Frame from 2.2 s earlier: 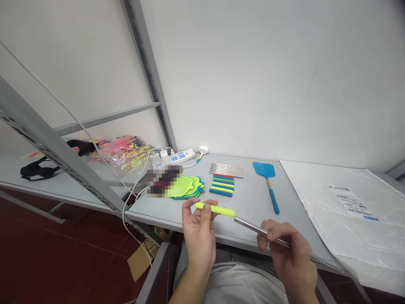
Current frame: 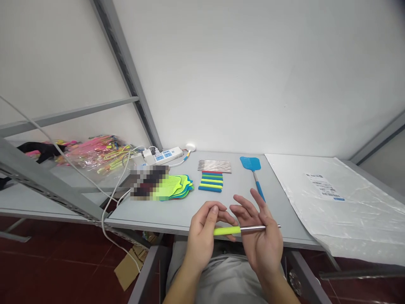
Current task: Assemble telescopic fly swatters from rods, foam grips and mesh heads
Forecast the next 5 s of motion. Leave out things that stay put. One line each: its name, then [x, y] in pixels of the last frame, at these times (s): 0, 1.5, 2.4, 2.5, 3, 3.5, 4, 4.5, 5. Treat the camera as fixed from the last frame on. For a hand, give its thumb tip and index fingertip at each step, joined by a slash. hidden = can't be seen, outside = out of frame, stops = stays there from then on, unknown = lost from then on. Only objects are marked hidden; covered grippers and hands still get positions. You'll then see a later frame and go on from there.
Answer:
neon yellow foam grip: [225, 231] hidden [222, 230] [225, 234] [221, 248] [224, 254] [218, 256] [209, 249] [208, 253]
telescopic metal rod: [251, 229] [127, 195] [239, 215] [243, 219] [248, 233] [251, 241] [242, 238] [233, 233] [234, 235]
neon yellow mesh head: [169, 186] [169, 189] [301, 197] [296, 200] [316, 215] [311, 214] [303, 215] [292, 212] [297, 212]
left hand: [218, 206]/[225, 209] [128, 201]/[143, 202] [237, 223]/[243, 229] [241, 226]/[247, 229] [239, 247]/[251, 230] [242, 253]/[253, 241] [240, 250]/[250, 246] [226, 244]/[238, 235] [228, 248]/[237, 236]
right hand: [261, 209]/[252, 192] [164, 205]/[166, 189] [285, 197]/[284, 197] [279, 202]/[274, 216] [295, 220]/[294, 247] [293, 219]/[292, 247] [286, 222]/[285, 242] [274, 218]/[272, 240] [277, 219]/[279, 246]

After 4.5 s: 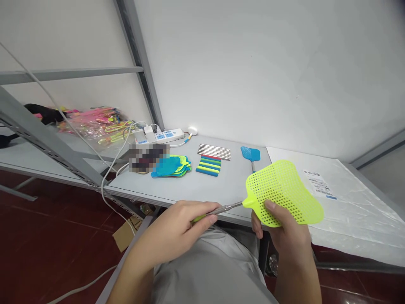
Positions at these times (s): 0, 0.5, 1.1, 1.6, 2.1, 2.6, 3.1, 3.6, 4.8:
telescopic metal rod: [223, 209] [223, 211] [222, 211] [222, 209] [224, 214] [227, 204] [232, 206] [243, 204] [269, 208]
neon yellow mesh head: [282, 194] [287, 195] [279, 196] [274, 196] [278, 198] [274, 186] [295, 195] [338, 197] outside
left hand: [214, 217]/[227, 211] [216, 221]/[226, 213] [217, 217]/[225, 217] [217, 215]/[215, 228] [221, 216]/[225, 227] [224, 209]/[224, 221] [220, 211]/[211, 222] [211, 213]/[211, 215] [204, 215]/[196, 227]
right hand: [264, 199]/[259, 218] [266, 201]/[264, 224] [260, 200]/[258, 222] [249, 200]/[256, 231] [244, 199]/[255, 222] [249, 192]/[253, 214] [252, 191]/[256, 205] [259, 190]/[260, 209] [308, 189]/[305, 212]

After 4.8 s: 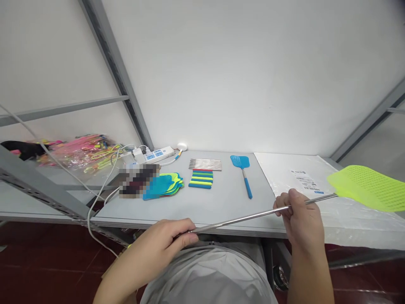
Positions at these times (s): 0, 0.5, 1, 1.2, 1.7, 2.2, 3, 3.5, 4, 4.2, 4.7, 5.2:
neon yellow foam grip: hidden [178, 218] [144, 222] [110, 216] [106, 215] [87, 186] [155, 213] [173, 213] [173, 215] [198, 217] [187, 217] [171, 214]
telescopic metal rod: [259, 215] [281, 207] [258, 218] [257, 206] [252, 203] [220, 192] [270, 194] [288, 203] [271, 194] [266, 191] [253, 207] [236, 208]
neon yellow mesh head: [370, 187] [393, 190] [358, 215] [368, 193] [370, 198] [367, 192] [394, 168] [396, 189] [373, 169] [356, 160] [345, 193] [321, 204]
left hand: [199, 233]/[192, 247] [237, 246]/[240, 243] [200, 207]/[197, 232] [163, 199]/[162, 224] [171, 196]/[175, 219] [151, 191]/[156, 198] [169, 199]/[179, 222] [145, 191]/[147, 195] [152, 193]/[160, 203] [185, 198]/[193, 211] [188, 203]/[185, 202] [167, 195]/[164, 197]
right hand: [290, 189]/[293, 213] [256, 196]/[253, 217] [244, 203]/[245, 227] [280, 190]/[283, 214] [288, 185]/[287, 207] [262, 191]/[261, 194] [303, 186]/[300, 187] [326, 194]/[323, 197] [285, 189]/[280, 192] [245, 196]/[240, 199] [260, 192]/[247, 191] [293, 189]/[272, 178]

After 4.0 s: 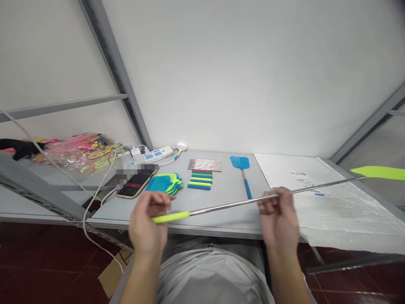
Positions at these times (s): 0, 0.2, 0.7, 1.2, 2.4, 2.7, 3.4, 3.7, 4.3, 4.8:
neon yellow foam grip: [171, 217] [197, 220] [186, 220] [169, 217] [208, 225] [208, 222] [235, 177] [237, 182] [243, 193] [238, 192]
telescopic metal rod: [272, 197] [268, 194] [255, 210] [236, 211] [239, 220] [235, 215] [235, 171] [233, 169] [234, 175] [236, 175]
neon yellow mesh head: [381, 173] [364, 164] [352, 198] [324, 208] [287, 213] [279, 205] [240, 152] [235, 157] [229, 161] [235, 161]
left hand: [150, 194]/[158, 205] [184, 199]/[191, 213] [187, 205]/[184, 204] [165, 197]/[162, 199] [220, 222]/[219, 226] [221, 220]/[222, 227] [235, 176]/[235, 172] [234, 176]/[239, 177] [245, 183]/[245, 184] [241, 191]/[245, 184]
right hand: [287, 192]/[281, 195] [245, 198]/[240, 201] [261, 195]/[247, 193] [295, 191]/[273, 180] [265, 203]/[250, 182] [257, 197]/[240, 182] [250, 193]/[251, 182] [246, 195]/[246, 185] [245, 198]/[244, 186] [243, 200]/[240, 192]

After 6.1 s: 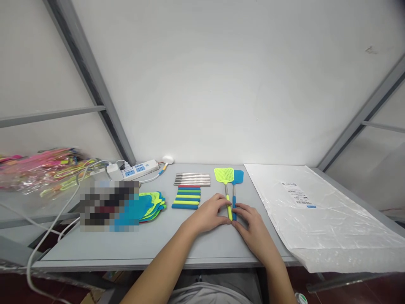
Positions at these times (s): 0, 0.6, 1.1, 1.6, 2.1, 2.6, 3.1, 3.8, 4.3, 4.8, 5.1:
telescopic metal rod: hidden hidden [188, 175] [193, 175] [193, 174] [201, 161] [218, 224] [257, 235] [259, 237] [238, 232] [213, 223]
blue foam grip: [185, 207] [185, 207] [189, 209] [190, 211] [189, 212] [188, 210] [189, 221] [176, 225] [165, 233] [178, 229] [181, 232]
left hand: [232, 222]/[234, 207] [215, 219]/[217, 211] [186, 224]/[192, 212] [186, 225]/[191, 215] [182, 223]/[187, 215] [182, 222]/[186, 211] [183, 222]/[186, 218] [177, 224]/[177, 218] [169, 223]/[156, 238] [180, 226]/[176, 227] [180, 231]/[179, 236]
right hand: [235, 220]/[231, 210] [235, 219]/[233, 210] [200, 172]/[199, 175] [191, 177]/[192, 177] [190, 176]/[191, 174] [202, 163]/[203, 163] [220, 227]/[216, 224] [248, 218]/[240, 222] [254, 224]/[237, 223] [222, 221]/[220, 227] [197, 216]/[198, 230]

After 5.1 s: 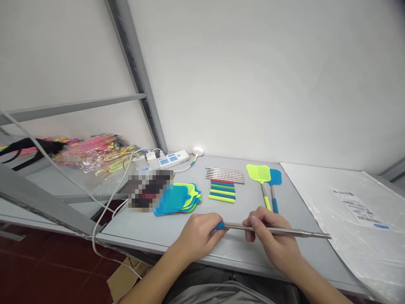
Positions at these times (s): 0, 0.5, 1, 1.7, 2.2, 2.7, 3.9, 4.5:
telescopic metal rod: [275, 231] [259, 217] [237, 217] [271, 217] [162, 197] [188, 204] [244, 225] [242, 226]
blue foam grip: [219, 226] [219, 225] [222, 224] [234, 242] [165, 214] [184, 227] [225, 229] [225, 231]
blue mesh head: [172, 199] [172, 199] [172, 199] [172, 199] [169, 203] [169, 208] [294, 218] [291, 218]
left hand: [222, 226]/[221, 232] [222, 227]/[220, 233] [228, 227]/[223, 235] [239, 244]/[242, 248] [170, 207]/[181, 215] [183, 225]/[198, 224] [229, 232]/[226, 236] [228, 234]/[229, 233]
right hand: [250, 217]/[249, 232] [233, 211]/[239, 227] [258, 180]/[247, 202] [257, 197]/[252, 229] [183, 213]/[178, 198] [175, 217]/[161, 210] [284, 224]/[284, 234] [279, 224]/[279, 229]

